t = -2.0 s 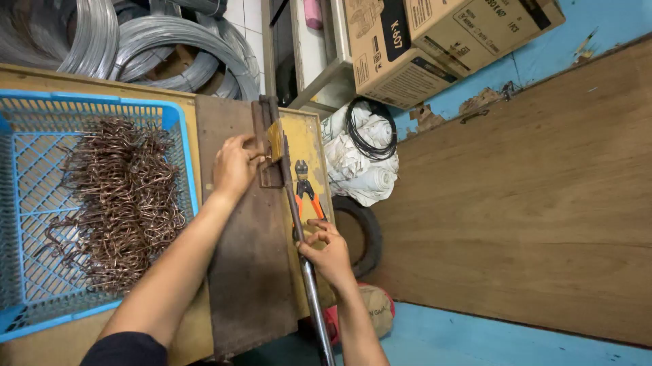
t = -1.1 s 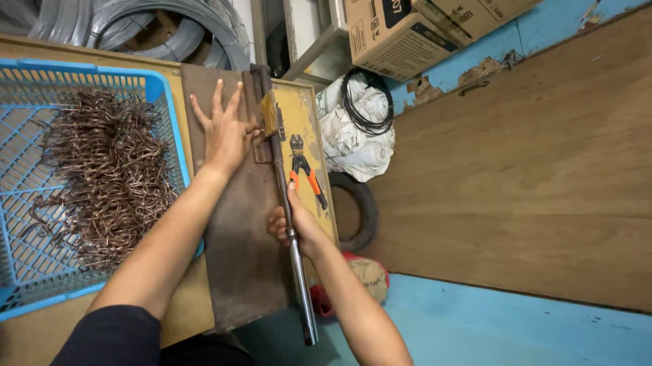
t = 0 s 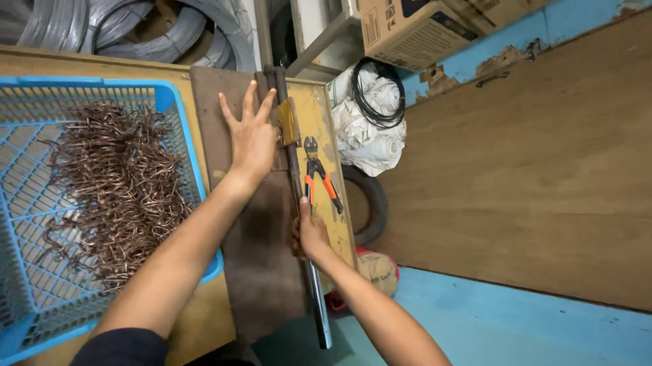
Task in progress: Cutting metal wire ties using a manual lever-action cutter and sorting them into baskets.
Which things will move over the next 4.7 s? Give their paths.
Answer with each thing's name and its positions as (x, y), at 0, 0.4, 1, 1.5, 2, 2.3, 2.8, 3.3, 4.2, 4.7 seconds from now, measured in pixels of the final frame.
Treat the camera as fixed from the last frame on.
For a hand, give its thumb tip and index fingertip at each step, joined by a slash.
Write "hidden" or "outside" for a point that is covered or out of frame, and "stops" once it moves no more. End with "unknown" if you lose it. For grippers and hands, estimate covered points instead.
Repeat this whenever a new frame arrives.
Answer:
metal cutter lever handle: (303, 226) (303, 224) (307, 228) (321, 219) (302, 228) stops
copper wire tie: (279, 138) (278, 139) (273, 141) (277, 174) (201, 275) (177, 229) (149, 135) hidden hidden hidden
left hand: (278, 134)/(275, 125) (276, 133)/(273, 136) (279, 140)/(275, 134) (266, 178)/(262, 171) (196, 282)/(189, 277) (163, 235)/(160, 238) (130, 158)/(130, 150) outside outside outside
right hand: (299, 198)/(288, 232) (298, 198)/(288, 239) (300, 216)/(309, 220) (314, 212)/(322, 212) (281, 225)/(301, 199) (187, 220)/(193, 208) (167, 125)/(175, 127) outside outside outside

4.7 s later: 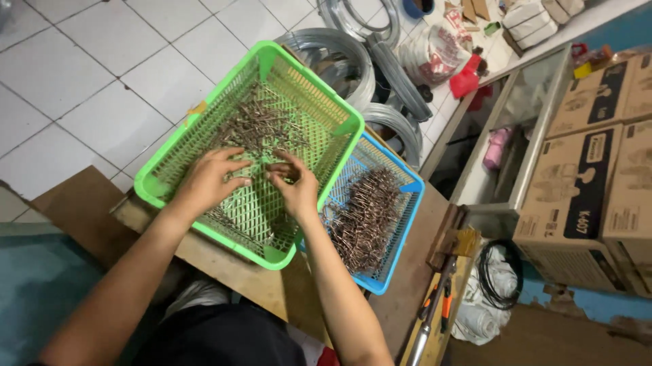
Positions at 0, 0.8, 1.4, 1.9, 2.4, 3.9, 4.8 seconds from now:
metal cutter lever handle: (429, 315) (429, 315) (429, 315) (429, 315) (431, 316) (449, 327) (440, 319)
copper wire tie: (273, 172) (300, 183) (380, 214) (427, 249) (447, 246) (453, 251) (454, 251)
left hand: (247, 181)/(250, 163) (300, 170)/(295, 156) (371, 214)/(371, 204) (414, 245)/(417, 243) (440, 244)/(439, 242) (454, 249)/(453, 250) (455, 250)/(455, 245)
right hand: (266, 176)/(276, 153) (308, 185)/(306, 182) (387, 216)/(387, 214) (437, 253)/(432, 255) (428, 311)/(428, 319) (464, 303)/(424, 304) (451, 297)/(422, 319)

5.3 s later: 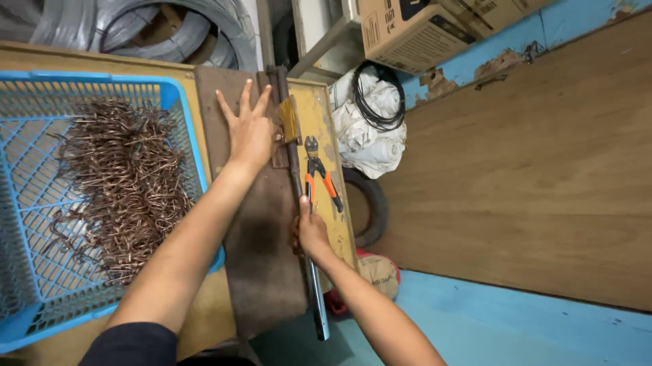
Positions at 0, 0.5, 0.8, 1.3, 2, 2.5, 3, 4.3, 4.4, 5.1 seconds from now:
metal cutter lever handle: (303, 224) (306, 226) (313, 228) (335, 207) (303, 229) stops
copper wire tie: (278, 136) (278, 137) (273, 143) (286, 159) (252, 235) (176, 197) (168, 176) hidden hidden hidden
copper wire tie: hidden hidden hidden hidden hidden hidden hidden outside outside (168, 202)
left hand: (272, 132)/(273, 130) (273, 128)/(269, 121) (275, 145)/(275, 137) (278, 162)/(275, 157) (239, 244)/(237, 238) (167, 190)/(166, 180) (154, 194)/(160, 182) outside outside (140, 223)/(145, 213)
right hand: (299, 196)/(290, 232) (289, 208)/(293, 225) (305, 215)/(309, 223) (328, 200)/(328, 208) (294, 226)/(310, 210) (185, 216)/(186, 208) (176, 180)/(179, 172) outside outside (188, 196)/(192, 185)

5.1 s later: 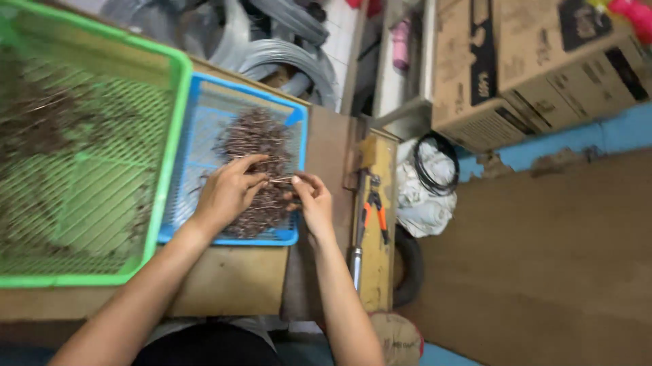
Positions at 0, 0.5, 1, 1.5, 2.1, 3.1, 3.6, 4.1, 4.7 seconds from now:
metal cutter lever handle: (360, 240) (357, 240) (380, 233) (373, 239) (366, 243) (361, 243) (360, 239) (357, 246) (386, 231)
copper wire tie: (281, 180) (349, 170) (351, 165) (356, 169) (356, 168) (358, 166) (362, 164) (359, 167) (359, 178)
left hand: (263, 186)/(268, 180) (334, 171)/(335, 168) (341, 166)/(340, 163) (351, 168)/(351, 164) (354, 168)/(356, 163) (357, 166)/(356, 160) (360, 162)/(361, 164) (361, 167)/(355, 158) (354, 178)/(355, 173)
right hand: (294, 180)/(295, 176) (357, 242)/(358, 250) (381, 236)/(382, 245) (373, 240)/(373, 248) (366, 239)/(366, 247) (368, 216)/(351, 244) (367, 214)/(348, 241) (358, 221)/(350, 233) (383, 216)/(387, 223)

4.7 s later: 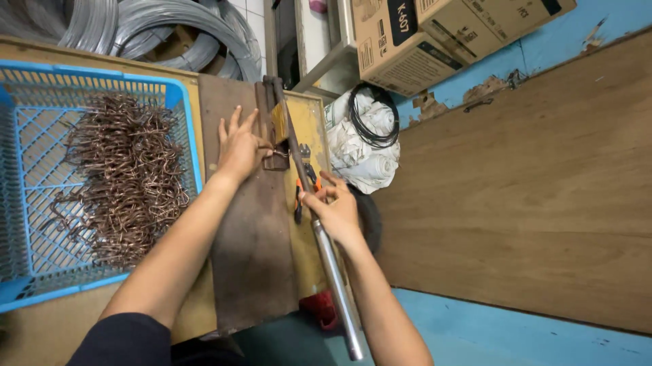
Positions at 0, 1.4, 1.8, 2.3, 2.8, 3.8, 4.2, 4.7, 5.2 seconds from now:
metal cutter lever handle: (313, 208) (292, 213) (292, 213) (292, 213) (292, 213) (292, 213) (292, 213) (295, 223) (296, 222)
copper wire tie: (277, 153) (157, 123) (157, 124) hidden hidden hidden hidden hidden hidden
copper wire tie: hidden hidden hidden hidden hidden outside (95, 178) (237, 162) (256, 139)
left hand: (271, 153)/(271, 148) (145, 130)/(145, 124) (134, 138)/(133, 125) outside outside outside (54, 191)/(60, 184) (219, 165)/(222, 162) (247, 139)/(246, 139)
right hand: (303, 195)/(310, 201) (166, 128)/(172, 121) (181, 126)/(187, 122) outside outside outside (118, 174)/(132, 170) (286, 219)/(297, 220) (295, 224)/(298, 227)

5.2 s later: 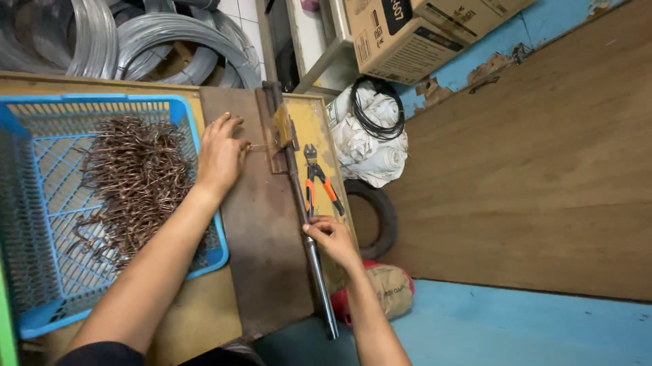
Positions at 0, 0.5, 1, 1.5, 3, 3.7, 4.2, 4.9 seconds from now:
metal cutter lever handle: (307, 226) (321, 220) (317, 223) (314, 222) (306, 221) (302, 221) (304, 223) (326, 208)
copper wire tie: (259, 146) (266, 144) (269, 142) (273, 145) (275, 138) (278, 141) (278, 142) (286, 158)
left hand: (250, 147)/(249, 147) (257, 147)/(253, 145) (262, 145)/(261, 142) (266, 148)/(265, 146) (276, 140)/(275, 141) (276, 140)/(273, 134) (277, 142)/(271, 137) (278, 161)/(276, 155)
right hand: (305, 228)/(309, 231) (318, 220)/(322, 228) (315, 222)/(319, 229) (314, 222)/(316, 229) (303, 192)/(296, 231) (296, 191)/(298, 220) (296, 196)/(293, 225) (313, 195)/(319, 203)

